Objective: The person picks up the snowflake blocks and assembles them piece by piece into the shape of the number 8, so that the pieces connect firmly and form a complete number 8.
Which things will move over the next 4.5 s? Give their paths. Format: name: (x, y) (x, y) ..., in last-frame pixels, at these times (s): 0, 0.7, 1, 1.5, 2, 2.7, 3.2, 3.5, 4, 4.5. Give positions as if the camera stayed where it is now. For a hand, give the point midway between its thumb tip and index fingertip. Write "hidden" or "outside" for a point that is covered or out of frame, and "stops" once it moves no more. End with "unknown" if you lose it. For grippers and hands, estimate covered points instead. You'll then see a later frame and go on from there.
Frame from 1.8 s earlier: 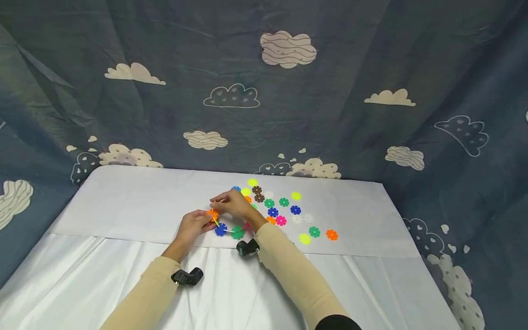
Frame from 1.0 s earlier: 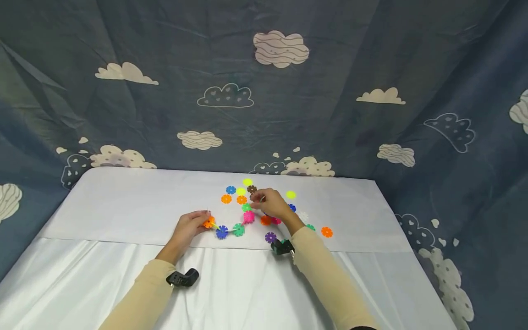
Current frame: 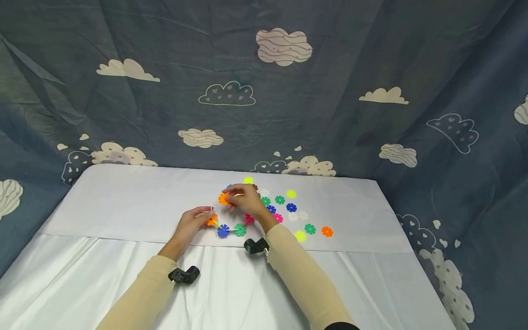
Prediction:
multicolored snowflake block chain: (224, 231) (223, 231) (222, 233) (227, 235) (227, 235) (228, 235) (228, 236) (228, 236) (229, 238) (233, 241)
orange snowflake block: (224, 199) (212, 201) (210, 203) (211, 208) (210, 208) (210, 210) (210, 210) (211, 211) (211, 213) (209, 222)
green snowflake block: (287, 243) (287, 243) (287, 243) (287, 243) (287, 243) (262, 219) (218, 201) (217, 203) (216, 206) (212, 213)
right hand: (233, 195) (220, 198) (220, 200) (220, 201) (280, 231) (269, 219) (228, 202) (225, 203) (224, 205) (241, 203)

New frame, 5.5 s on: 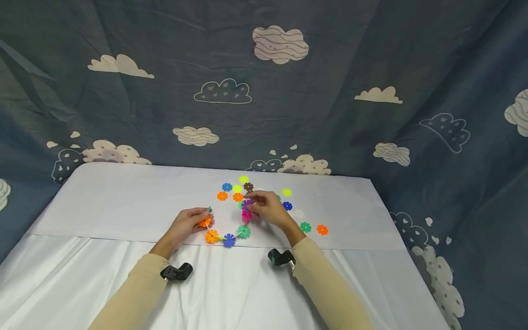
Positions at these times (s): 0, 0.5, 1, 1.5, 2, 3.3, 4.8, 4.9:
purple snowflake block: (248, 204) (216, 202) (212, 204) (210, 206) (210, 209) (210, 211) stops
neon yellow snowflake block: (297, 234) (297, 234) (297, 234) (297, 234) (297, 234) (255, 209) (216, 206) (216, 208)
right hand: (253, 203) (223, 198) (219, 200) (218, 202) (228, 200) (263, 210) (225, 207) (225, 207)

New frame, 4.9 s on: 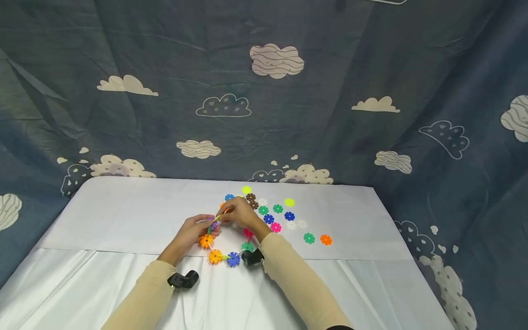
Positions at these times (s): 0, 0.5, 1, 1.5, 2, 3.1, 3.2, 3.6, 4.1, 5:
multicolored snowflake block chain: (233, 259) (234, 260) (233, 259) (238, 258) (245, 253) stops
pink snowflake block: (276, 227) (276, 227) (276, 227) (276, 227) (271, 227) (258, 211) (249, 210) (228, 210) (226, 211) (219, 215)
right hand: (227, 217) (228, 217) (262, 214) (284, 226) (279, 226) (265, 207) (257, 206) (236, 205) (234, 206) (246, 205)

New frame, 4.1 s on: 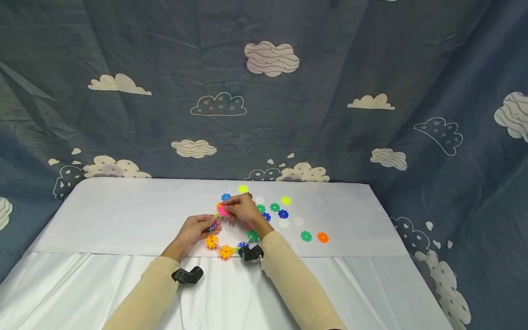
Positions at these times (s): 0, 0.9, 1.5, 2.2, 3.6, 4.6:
green snowflake block: (211, 232) (208, 239) stops
purple snowflake block: (214, 225) (207, 232) (207, 231) (206, 231) stops
neon yellow snowflake block: (217, 216) (211, 222) (211, 222) (211, 222) (208, 224) (205, 222)
pink snowflake block: (223, 211) (216, 215) (217, 216) (216, 216) (214, 218) (210, 218)
dark blue snowflake block: (266, 217) (265, 217) (264, 217) (227, 213) (220, 213) (216, 211)
green snowflake block: (261, 208) (261, 208) (261, 208) (261, 208) (259, 208) (226, 208)
right hand: (231, 206) (243, 204) (271, 217) (237, 212) (266, 207) (234, 203)

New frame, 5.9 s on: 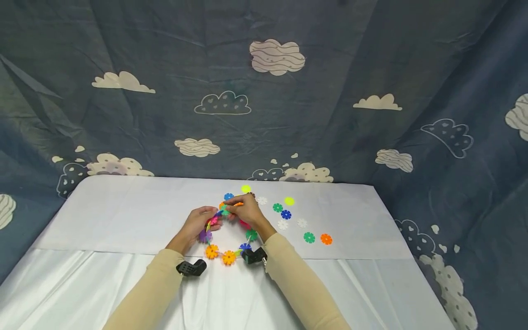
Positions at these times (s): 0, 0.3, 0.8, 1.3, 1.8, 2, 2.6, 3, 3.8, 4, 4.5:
brown snowflake block: (252, 204) (252, 204) (252, 204) (253, 204) (241, 203) (233, 211) (231, 212) stops
right hand: (233, 205) (243, 201) (263, 205) (262, 203) (253, 206) (246, 213) (243, 214) (240, 215) (249, 217) (247, 217) (244, 218)

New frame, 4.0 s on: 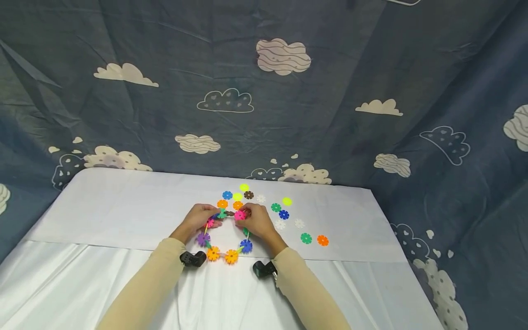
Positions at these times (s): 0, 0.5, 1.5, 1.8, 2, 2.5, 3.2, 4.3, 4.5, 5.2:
multicolored snowflake block chain: (246, 246) (244, 246) (240, 257) (240, 258) (240, 257) (234, 252) (221, 251) stops
orange snowflake block: (213, 254) (212, 254) (207, 252) (208, 252) (208, 251) (203, 242) (196, 230) stops
green snowflake block: (208, 247) (207, 246) (205, 243) (205, 244) (206, 242) (203, 234) (199, 222) stops
purple snowflake block: (203, 239) (202, 239) (203, 235) (204, 236) (205, 234) (208, 215) (203, 214) stops
neon yellow snowflake block: (206, 229) (206, 230) (209, 228) (210, 228) (212, 225) (211, 218) (210, 209) stops
pink snowflake block: (210, 223) (211, 223) (217, 223) (217, 224) (218, 221) (224, 205) stops
dark blue snowflake block: (215, 216) (215, 217) (224, 220) (224, 220) (225, 217) (232, 208) stops
green snowflake block: (222, 214) (222, 214) (231, 217) (232, 218) (233, 216) stops
brown snowflake block: (229, 214) (229, 214) (238, 221) (238, 222) (241, 221) (245, 216) (238, 216) stops
light green snowflake block: (244, 215) (244, 215) (244, 215) (244, 215) (244, 215) (244, 215) (244, 215) (245, 210) (242, 200) hidden
left hand: (227, 210) (228, 210) (238, 213) (238, 213) (235, 210) (247, 223) (241, 211) stops
right hand: (245, 216) (242, 216) (253, 223) (255, 223) (255, 222) (258, 220) (252, 222) (254, 208) (251, 196) (236, 198)

